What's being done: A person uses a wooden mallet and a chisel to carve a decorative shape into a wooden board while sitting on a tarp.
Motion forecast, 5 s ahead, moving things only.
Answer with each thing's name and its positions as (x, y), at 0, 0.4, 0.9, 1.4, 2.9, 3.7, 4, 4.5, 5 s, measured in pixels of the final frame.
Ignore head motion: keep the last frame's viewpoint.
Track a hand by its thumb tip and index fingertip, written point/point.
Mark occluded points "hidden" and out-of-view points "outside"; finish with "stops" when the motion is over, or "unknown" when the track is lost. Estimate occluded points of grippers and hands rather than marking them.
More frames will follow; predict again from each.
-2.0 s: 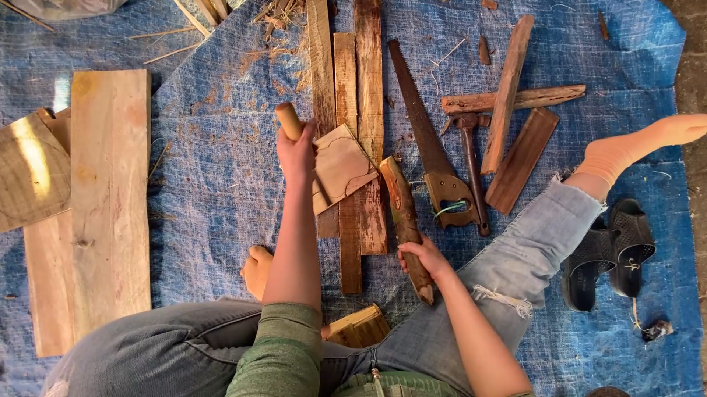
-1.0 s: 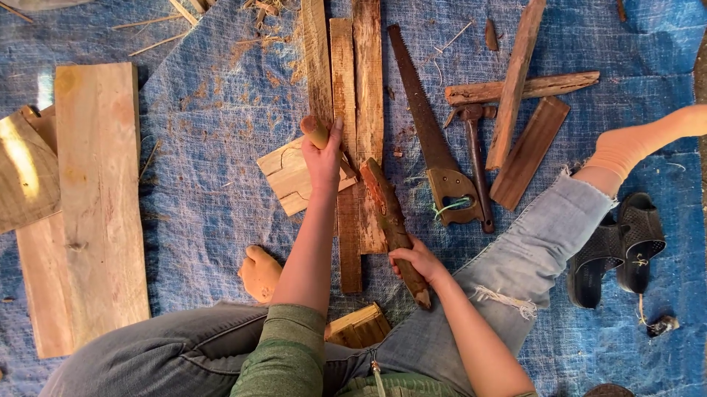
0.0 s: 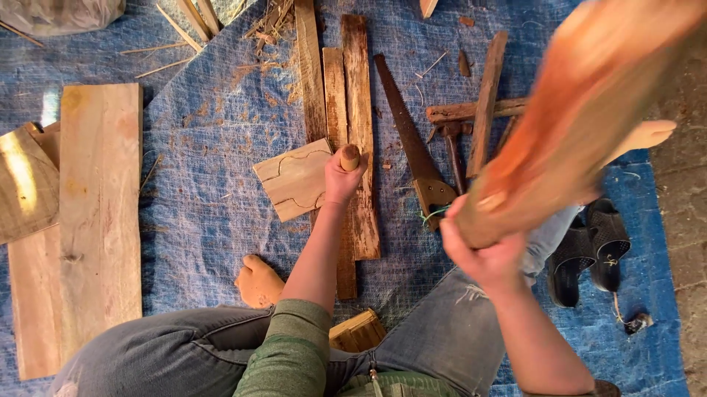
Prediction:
chisel with wooden handle: (347, 164) (349, 168) (334, 165) (291, 179) (305, 166) (330, 160) (335, 169) (346, 168) (351, 166)
rough log mallet: (563, 127) (452, 123) (434, 177) (409, 238) (383, 237) (467, 132) (362, 167) (445, 120) (445, 118)
left hand: (366, 155)/(357, 164) (370, 163)/(363, 167) (354, 157)/(346, 164) (285, 158)/(285, 170) (305, 143)/(304, 157) (348, 148)/(340, 163) (359, 160)/(354, 168) (365, 163)/(358, 170) (368, 164)/(362, 165)
right hand: (439, 225)/(454, 213) (440, 217)/(467, 188) (416, 226)/(424, 218) (400, 267)/(404, 263) (376, 261)/(379, 255) (440, 206)/(449, 185) (391, 215)/(402, 189) (403, 212)/(421, 188) (409, 206)/(417, 193)

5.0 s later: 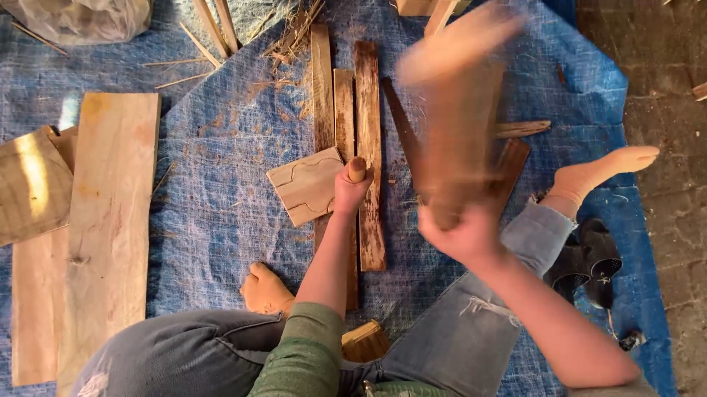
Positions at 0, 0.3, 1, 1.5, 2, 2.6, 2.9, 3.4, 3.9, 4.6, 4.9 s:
chisel with wooden handle: (356, 173) (342, 170) (305, 186) (306, 163) (319, 164) (326, 161) (331, 161) (342, 162) (341, 167) stops
rough log mallet: (455, 127) (430, 168) (396, 245) (396, 246) (394, 246) (396, 246) (394, 245) (432, 168) (397, 127) (362, 164) (413, 122)
left hand: (372, 172)/(366, 172) (362, 160)/(355, 166) (304, 169)/(306, 179) (306, 142)/(309, 158) (336, 150)/(331, 162) (347, 155)/(336, 155) (352, 151)/(344, 156) (363, 159)/(356, 164) (360, 169)/(355, 172) stops
right hand: (420, 208)/(428, 196) (422, 222)/(435, 194) (389, 268)/(393, 263) (389, 269)/(391, 263) (387, 268)/(390, 261) (388, 268)/(391, 262) (387, 267)/(391, 260) (415, 227)/(429, 211) (415, 209)/(428, 173) (401, 211)/(411, 185) (422, 207)/(438, 168)

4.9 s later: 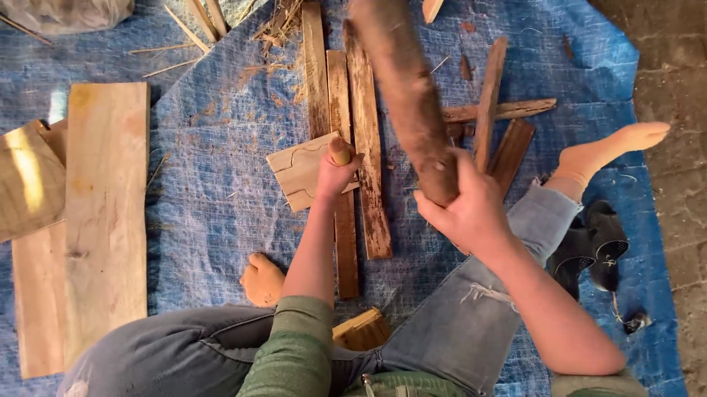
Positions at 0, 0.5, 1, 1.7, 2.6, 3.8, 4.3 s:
chisel with wooden handle: (340, 156) (324, 158) (319, 166) (276, 181) (301, 151) (302, 155) (312, 150)
rough log mallet: (411, 105) (398, 163) (390, 212) (414, 219) (404, 240) (377, 211) (381, 211)
small square board with drawn outline: (310, 171) (316, 170) (329, 174) (326, 177) (332, 174) (307, 183) (304, 195)
left hand: (358, 155)/(354, 156) (345, 155)/(337, 155) (336, 157)/(323, 162) (263, 151)/(264, 167) (304, 129)/(303, 141) (298, 132)/(303, 145) (319, 127)/(320, 142)
right hand: (421, 195)/(438, 153) (410, 217)/(418, 183) (395, 236)/(409, 215) (408, 243)/(409, 243) (405, 264)/(417, 246) (377, 237)/(382, 225) (379, 235)/(378, 226)

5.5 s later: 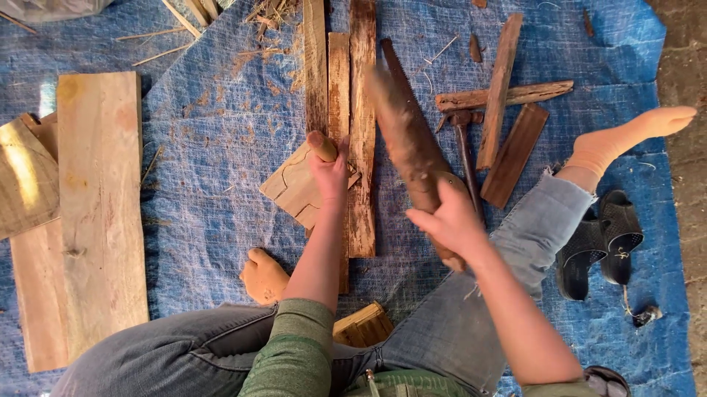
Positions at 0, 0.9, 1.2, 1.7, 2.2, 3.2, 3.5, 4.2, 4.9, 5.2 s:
chisel with wooden handle: (328, 153) (344, 166) (342, 166) (339, 167) (348, 156) (297, 174) (287, 164) (311, 155) stops
rough log mallet: (414, 160) (364, 156) (354, 173) (432, 149) (437, 154) (379, 229) (389, 229) (385, 225) stops
left hand: (347, 139)/(339, 152) (362, 156)/(351, 152) (358, 162)/(354, 169) (361, 162)/(348, 167) (367, 154)/(359, 152) (279, 150)/(287, 160) (269, 138)/(277, 150) (317, 127)/(313, 143) (317, 131)/(315, 143) (322, 132)/(317, 144)
right hand: (412, 205)/(424, 195) (411, 207)/(422, 169) (401, 216)/(409, 194) (422, 232)/(443, 190) (425, 216)/(444, 194) (374, 260)/(382, 250) (378, 254)/(386, 246) (432, 161)/(442, 147) (372, 249)/(397, 223) (372, 250)/(397, 224)

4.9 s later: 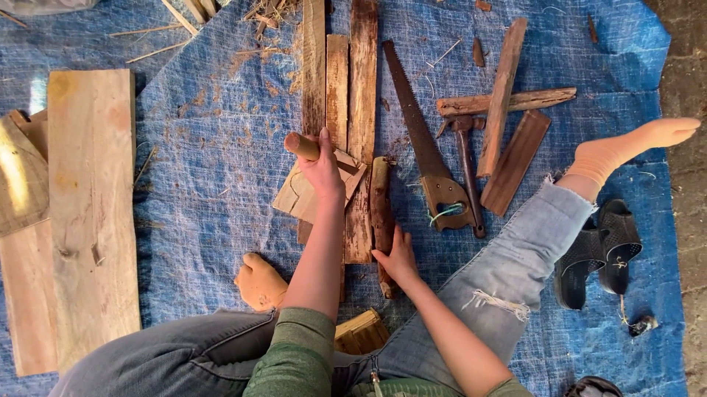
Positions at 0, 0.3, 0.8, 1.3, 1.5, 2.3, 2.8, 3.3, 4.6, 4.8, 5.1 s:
chisel with wooden handle: (318, 154) (317, 153) (318, 157) (326, 154) (330, 153) (345, 157) (353, 159) (349, 160) (326, 155) (346, 170) (385, 201)
rough log mallet: (382, 225) (382, 225) (383, 226) (389, 224) (396, 224) (368, 176) (405, 154) (373, 164) (402, 229) (397, 227) (404, 237)
small square board with drawn outline: (317, 187) (317, 187) (317, 187) (317, 187) (317, 187) (317, 187) (317, 187) (317, 187) (317, 187) (316, 197) (318, 203)
left hand: (322, 129)/(319, 141) (327, 130)/(322, 141) (324, 129)/(318, 142) (345, 139)/(335, 137) (355, 146)/(348, 143) (369, 156)/(362, 161) (378, 156)/(367, 165) (372, 162)/(363, 160) (346, 146)/(338, 150) (365, 161)/(361, 166) (409, 200)/(402, 199)
right hand: (373, 250)/(397, 224) (372, 250)/(397, 225) (374, 252)/(398, 227) (376, 247)/(398, 217) (386, 240)/(389, 231) (399, 217)/(412, 183) (402, 218)/(432, 186) (402, 208)/(419, 174) (396, 248)/(403, 247) stops

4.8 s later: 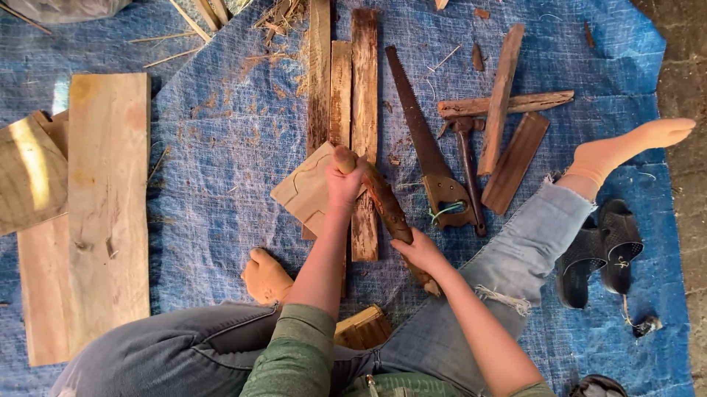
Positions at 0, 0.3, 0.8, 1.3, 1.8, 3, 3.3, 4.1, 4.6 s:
chisel with wooden handle: (345, 165) (382, 195) (331, 168) (377, 164) (329, 152) (329, 154) (327, 157) (333, 158) (345, 158)
rough log mallet: (394, 221) (402, 230) (392, 224) (390, 227) (385, 222) (385, 223) (385, 223) (387, 224) (442, 119)
small square board with drawn outline: (316, 190) (317, 195) (322, 204) (313, 190) stops
left hand: (363, 157)/(359, 162) (405, 193)/(399, 192) (346, 158)/(335, 169) (404, 159)/(397, 152) (346, 138)/(339, 148) (347, 140)/(340, 151) (347, 143)/(341, 154) (351, 149)/(345, 157) (365, 153)/(356, 159)
right hand: (392, 241)/(400, 239) (396, 241)/(403, 240) (390, 241)/(399, 239) (383, 241)/(397, 238) (384, 240)/(395, 238) (384, 239)/(397, 233) (383, 241)/(397, 234) (384, 241)/(395, 239) (431, 202)/(453, 166)

